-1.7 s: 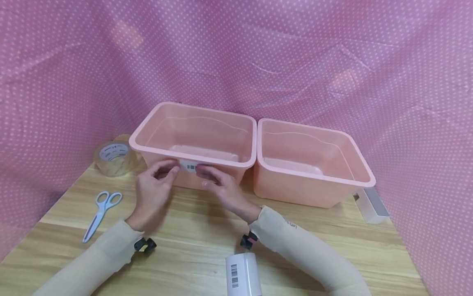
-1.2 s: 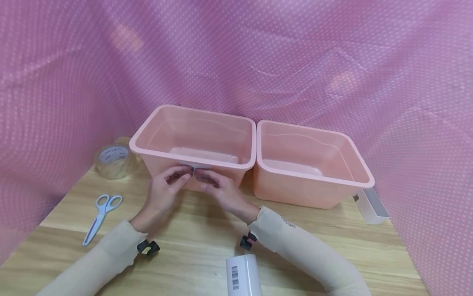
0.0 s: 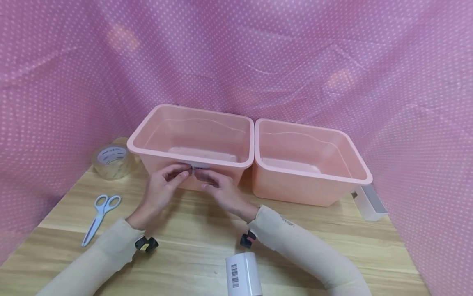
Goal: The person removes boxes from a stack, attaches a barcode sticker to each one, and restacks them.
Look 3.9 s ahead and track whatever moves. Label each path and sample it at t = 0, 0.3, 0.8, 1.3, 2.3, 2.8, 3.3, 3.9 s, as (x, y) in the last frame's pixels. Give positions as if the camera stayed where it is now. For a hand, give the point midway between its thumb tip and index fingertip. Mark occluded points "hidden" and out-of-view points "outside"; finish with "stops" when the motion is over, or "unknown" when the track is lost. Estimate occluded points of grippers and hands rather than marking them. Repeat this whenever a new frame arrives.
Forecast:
white barcode sticker: (236, 275) (236, 275) (236, 275) (239, 275) (239, 275) (241, 255) (246, 230) (251, 226)
curled glossy sticker backing paper: (248, 275) (248, 275) (248, 275) (249, 274) (249, 275) (250, 255) (254, 227) (254, 228)
left hand: (187, 169) (190, 172) (218, 208) (239, 243) (242, 254) (244, 242) (245, 218) (246, 213)
right hand: (195, 178) (199, 187) (223, 225) (242, 255) (249, 256) (250, 237) (250, 209) (247, 212)

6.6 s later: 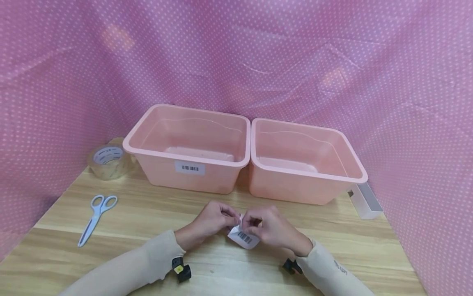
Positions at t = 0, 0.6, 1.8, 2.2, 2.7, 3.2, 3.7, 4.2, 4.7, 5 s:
white barcode sticker: (245, 237) (240, 236) (237, 252) (236, 259) (237, 261) (240, 266) (245, 237) (256, 205) (260, 195) (262, 193)
curled glossy sticker backing paper: (241, 235) (235, 232) (235, 237) (234, 240) (234, 243) (235, 246) (244, 259) (246, 253) stops
left hand: (237, 221) (237, 223) (234, 226) (233, 228) (232, 230) (232, 233) (231, 239) (237, 223) (244, 201) (245, 196)
right hand: (242, 230) (241, 238) (243, 251) (242, 257) (243, 258) (244, 260) (251, 224) (267, 198) (273, 193) (276, 191)

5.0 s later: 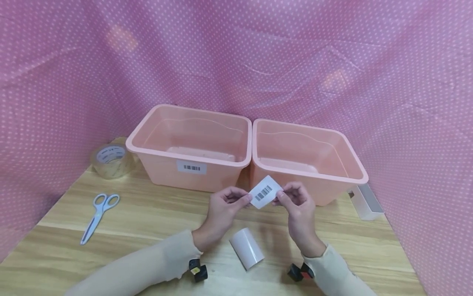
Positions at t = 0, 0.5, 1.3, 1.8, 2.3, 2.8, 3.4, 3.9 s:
white barcode sticker: (264, 192) (275, 197) (298, 188) (305, 187) stops
left hand: (247, 196) (260, 200) (281, 192) (291, 195) stops
right hand: (277, 191) (286, 193) (308, 192) (314, 192) (315, 191) stops

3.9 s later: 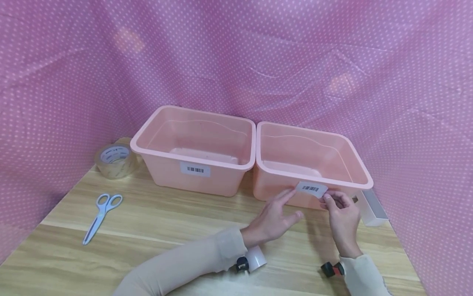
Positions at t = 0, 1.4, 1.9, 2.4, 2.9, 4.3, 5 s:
left hand: (296, 199) (302, 201) (301, 200) (301, 198) (300, 195) (292, 193) (258, 186)
right hand: (322, 193) (324, 192) (308, 193) (312, 191) (313, 191) (306, 191) (301, 191)

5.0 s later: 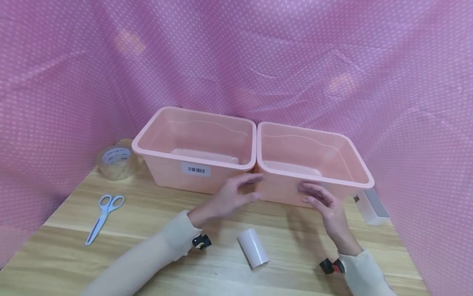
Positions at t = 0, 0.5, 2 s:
left hand: (259, 186) (223, 174) (148, 131)
right hand: (302, 191) (311, 190) (367, 165)

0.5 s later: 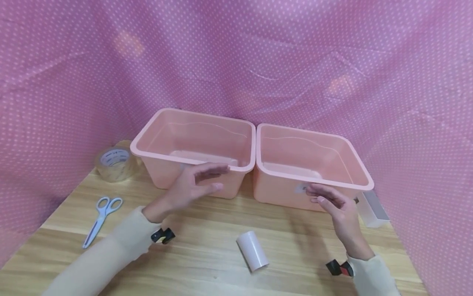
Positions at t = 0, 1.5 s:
left hand: (222, 177) (147, 133)
right hand: (311, 192) (366, 167)

